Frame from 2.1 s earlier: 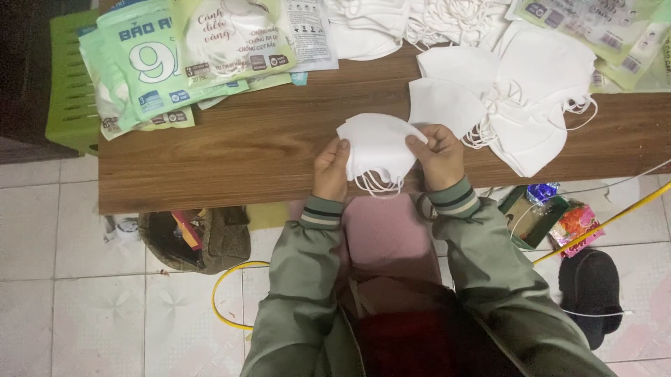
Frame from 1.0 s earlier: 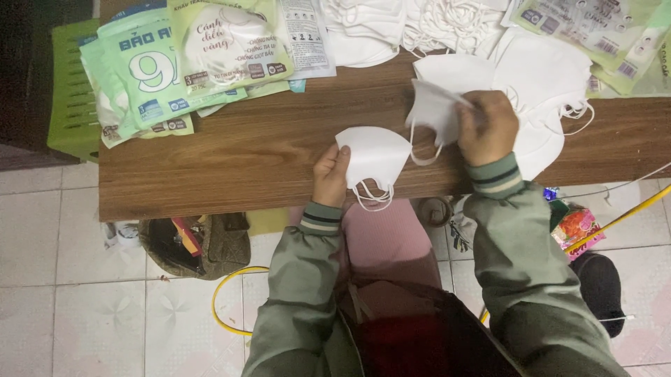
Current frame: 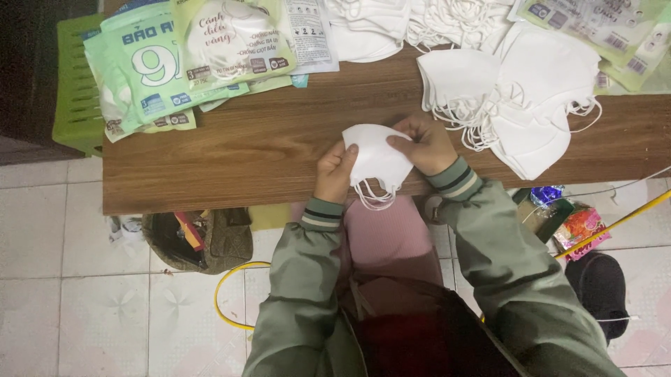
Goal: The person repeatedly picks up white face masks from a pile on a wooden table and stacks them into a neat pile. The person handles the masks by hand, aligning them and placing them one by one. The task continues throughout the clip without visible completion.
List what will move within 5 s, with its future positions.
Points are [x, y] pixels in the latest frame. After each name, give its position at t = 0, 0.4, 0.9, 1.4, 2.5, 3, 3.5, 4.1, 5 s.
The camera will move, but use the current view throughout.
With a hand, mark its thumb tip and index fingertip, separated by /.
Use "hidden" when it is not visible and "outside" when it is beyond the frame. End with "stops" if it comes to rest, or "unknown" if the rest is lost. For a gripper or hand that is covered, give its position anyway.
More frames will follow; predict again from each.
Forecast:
white face mask: hidden hidden hidden hidden [441, 74] [448, 74] [424, 101] [383, 146] hidden
right hand: [389, 138]/[391, 132] [451, 81]/[477, 40] [448, 88]/[480, 48] [477, 61]/[487, 46] [452, 83]/[458, 68] [448, 90]/[476, 44] [445, 88]/[451, 79] [395, 133]/[399, 128] [449, 86]/[479, 53]

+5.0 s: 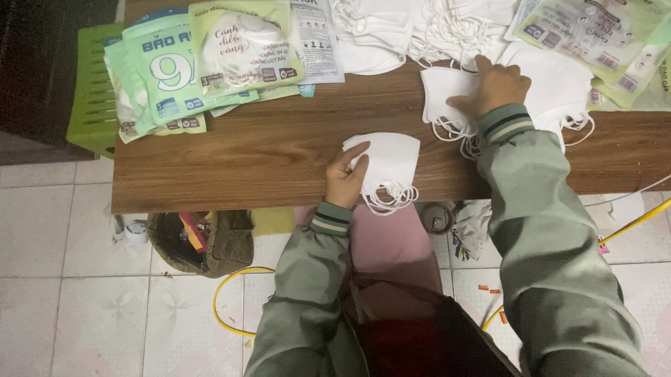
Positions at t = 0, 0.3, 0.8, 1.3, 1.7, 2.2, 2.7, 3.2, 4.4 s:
white face mask: [447, 90] [446, 90] [444, 93] [387, 164] hidden hidden hidden hidden hidden
white face mask: hidden hidden hidden [431, 102] [425, 104] [425, 102] [433, 92] [390, 157] hidden
white face mask: hidden hidden hidden hidden hidden hidden hidden [455, 101] [441, 102]
left hand: [365, 157]/[368, 144] [364, 154]/[366, 143] [361, 150]/[365, 142] [357, 146]/[362, 141] [358, 147]/[362, 142] [356, 146]/[361, 140] [359, 149]/[363, 143] [353, 144]/[359, 140] [360, 149]/[365, 148]
right hand: [448, 100]/[476, 70] [454, 94]/[476, 68] [471, 78]/[477, 78] [401, 145]/[404, 136] [433, 113]/[445, 79] [433, 113]/[442, 78] [450, 71]/[453, 69] [393, 141]/[393, 134] [455, 93]/[460, 80]

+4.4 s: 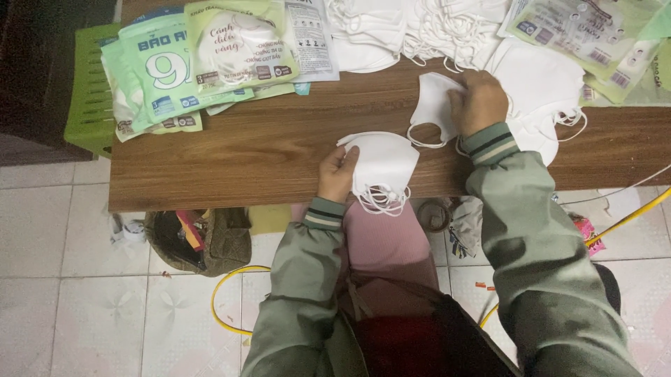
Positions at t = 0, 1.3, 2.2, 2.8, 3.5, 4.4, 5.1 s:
stack of white face masks: [382, 163] [386, 166] [381, 163] [386, 162] [370, 156] [367, 169] [346, 158]
white face mask: hidden [456, 118] [456, 118] [456, 118] [456, 118] [456, 118] [431, 159]
left hand: [357, 149]/[362, 148] [362, 149]/[362, 141] [357, 146]/[356, 138] [362, 140]/[362, 134] [346, 137]/[345, 130] [350, 141]/[349, 142] [342, 125]/[340, 123]
right hand: [452, 93]/[457, 81] [522, 87]/[587, 52] [507, 110]/[532, 89] [516, 102]/[529, 83] [503, 98]/[509, 78] [517, 85]/[513, 81] [421, 155]/[424, 110]

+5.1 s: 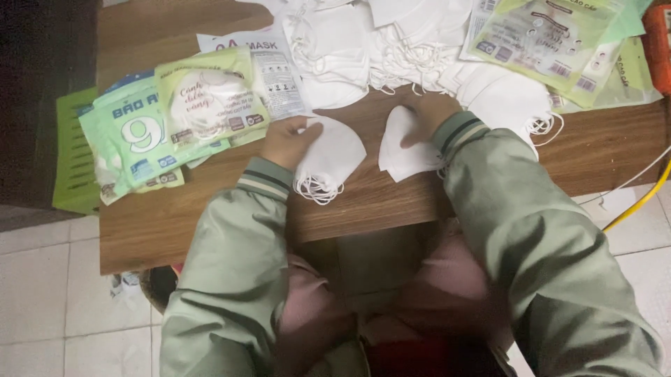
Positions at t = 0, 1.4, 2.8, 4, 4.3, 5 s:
stack of white face masks: [330, 154] [337, 142] [342, 129] [342, 131] [341, 136] [346, 132]
white face mask: [405, 142] [402, 121] [342, 95] hidden hidden hidden
white face mask: hidden hidden [415, 139] [383, 75] [351, 92] [343, 103]
left hand: [323, 124]/[321, 123] [321, 111]/[322, 109] [309, 90]/[314, 95] [317, 95]/[316, 115] [313, 88]/[323, 91] [318, 84]/[320, 73]
right hand: [402, 146]/[401, 104] [400, 86]/[395, 76] [398, 93]/[396, 83] [404, 59]/[408, 52] [379, 77]/[386, 75] [357, 104]/[360, 94]

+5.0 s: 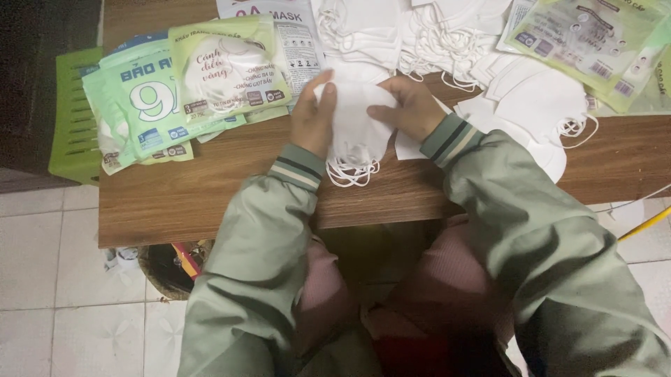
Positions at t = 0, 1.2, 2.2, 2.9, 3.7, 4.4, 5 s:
stack of white face masks: [354, 136] [356, 130] [379, 135] [429, 133] stops
white face mask: [412, 145] [419, 77] hidden hidden hidden hidden hidden
thin stack of white face masks: hidden hidden [331, 98] [359, 119] [355, 126] stops
white face mask: hidden hidden [496, 128] [496, 128] [494, 125] [421, 127] [417, 125]
left hand: [330, 86]/[331, 72] [344, 92]/[342, 89] [294, 89]/[300, 84] [329, 103]/[311, 61] [339, 107]/[343, 96] stops
right hand: [369, 109]/[373, 98] [430, 69]/[431, 60] [359, 166]/[361, 157] [507, 104]/[493, 91] [500, 90]/[493, 86] [418, 126]/[418, 107] [419, 106]/[428, 102]

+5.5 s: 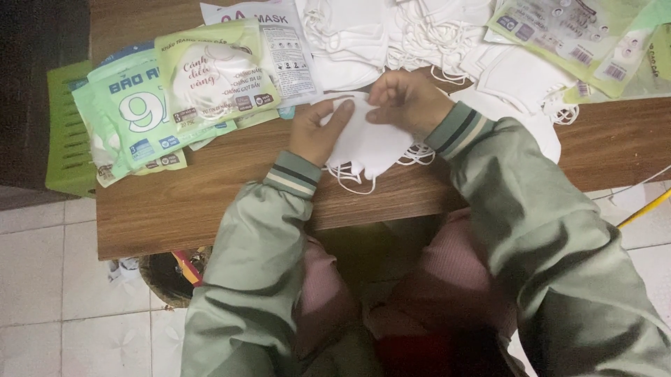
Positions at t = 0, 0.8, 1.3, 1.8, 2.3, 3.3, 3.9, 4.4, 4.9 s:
thin stack of white face masks: [341, 136] [352, 127] [344, 126] [343, 134] [355, 129] [348, 127] stops
white face mask: hidden [402, 105] [412, 86] [368, 126] [356, 126] hidden hidden hidden hidden
left hand: [351, 105]/[358, 102] [328, 100]/[337, 99] [318, 97]/[328, 109] [330, 98]/[343, 106] [328, 99]/[338, 100] [324, 97]/[324, 120] [323, 97]/[332, 99] stops
right hand: [365, 119]/[372, 103] [414, 110]/[415, 79] [434, 61]/[437, 60] [377, 101]/[379, 102] [386, 93]/[377, 101] [403, 116]/[411, 77] [415, 77]/[417, 66] [399, 109]/[404, 89] [409, 80]/[409, 74]

